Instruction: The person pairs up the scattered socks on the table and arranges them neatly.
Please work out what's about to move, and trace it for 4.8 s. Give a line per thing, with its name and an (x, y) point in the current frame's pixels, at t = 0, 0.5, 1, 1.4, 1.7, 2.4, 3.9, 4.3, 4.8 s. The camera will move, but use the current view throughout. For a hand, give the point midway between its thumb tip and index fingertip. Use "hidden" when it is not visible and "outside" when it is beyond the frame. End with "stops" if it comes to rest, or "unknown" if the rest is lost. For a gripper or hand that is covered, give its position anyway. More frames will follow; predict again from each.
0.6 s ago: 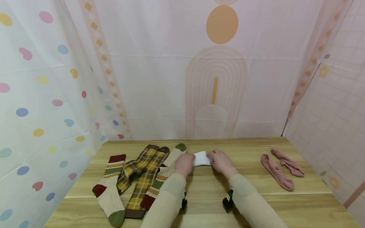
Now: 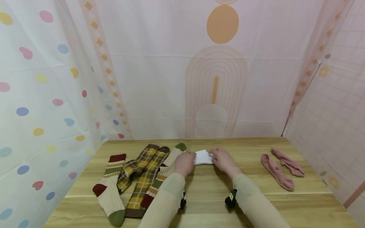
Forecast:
pink ankle sock: (277, 173) (277, 173) (277, 173) (277, 173) (277, 173) (277, 173) (270, 169) (265, 169) (253, 170)
left hand: (184, 159) (187, 158) (192, 158) (193, 160) (194, 161) (199, 164) (209, 172) stops
right hand: (202, 156) (207, 155) (211, 155) (220, 156) (229, 157) (252, 159) (261, 167) (257, 167) (242, 168)

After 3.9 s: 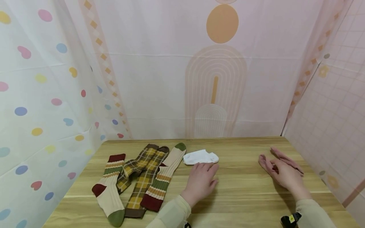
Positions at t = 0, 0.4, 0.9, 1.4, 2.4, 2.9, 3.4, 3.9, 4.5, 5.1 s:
pink ankle sock: (270, 168) (265, 169) (252, 169) (236, 173) (231, 177) (233, 179) (233, 179) (232, 179) (233, 180) (231, 172)
left hand: (209, 171) (210, 173) (211, 173) (208, 169) (204, 166) (205, 165) (205, 165) (207, 167) (209, 170) (205, 167)
right hand: (260, 166) (257, 167) (242, 167) (225, 169) (222, 172) (231, 169) (236, 173) (235, 176) (235, 180) (239, 169)

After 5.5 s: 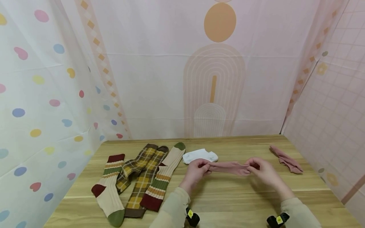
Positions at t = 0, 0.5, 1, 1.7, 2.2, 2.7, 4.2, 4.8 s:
pink ankle sock: (229, 168) (222, 169) (215, 168) (205, 168) (201, 171) (201, 172) stops
left hand: (202, 165) (197, 165) (191, 164) (181, 164) (177, 166) (176, 167) (185, 175) (186, 178)
right hand: (237, 166) (229, 165) (221, 164) (213, 164) (207, 167) (206, 167) (203, 173) (204, 176)

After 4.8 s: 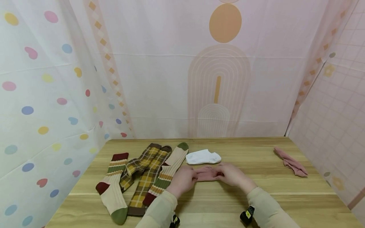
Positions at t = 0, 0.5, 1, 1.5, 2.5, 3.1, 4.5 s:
pink ankle sock: (291, 163) (291, 163) (291, 163) (291, 163) (291, 163) (291, 163) (283, 161)
left hand: (188, 178) (188, 176) (190, 174) (191, 170) (194, 169) (198, 167) (203, 173)
right hand: (206, 176) (206, 174) (207, 169) (218, 166) (247, 162) (265, 159) (273, 167)

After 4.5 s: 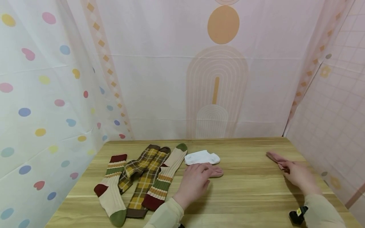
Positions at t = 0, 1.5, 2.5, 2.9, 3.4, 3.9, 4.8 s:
pink ankle sock: (282, 161) (247, 173) (244, 176) (246, 176) (248, 177) (247, 177) (245, 181)
left hand: (202, 174) (214, 176) (222, 175) (224, 175) (223, 176) (221, 176) (215, 177)
right hand: (272, 167) (240, 178) (237, 181) (243, 176) (248, 179) (248, 181) (247, 183)

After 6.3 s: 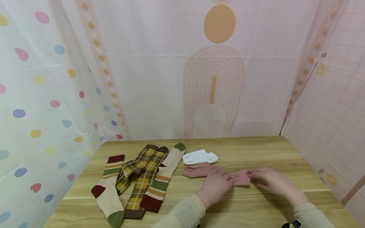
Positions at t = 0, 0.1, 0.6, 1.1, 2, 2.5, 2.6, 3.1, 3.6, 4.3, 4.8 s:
pink ankle sock: (240, 178) (240, 178) (239, 177) (239, 177) (238, 177) (237, 173) (235, 172) (228, 166) (218, 166) (208, 166) (202, 166)
left hand: (220, 183) (221, 183) (217, 183) (218, 182) (218, 181) (216, 174) (215, 172) (206, 164) (194, 164) (182, 163) (178, 161)
right hand: (243, 179) (243, 179) (240, 177) (238, 175) (239, 175) (241, 173) (240, 171) (233, 165) (223, 165) (215, 162) (208, 161)

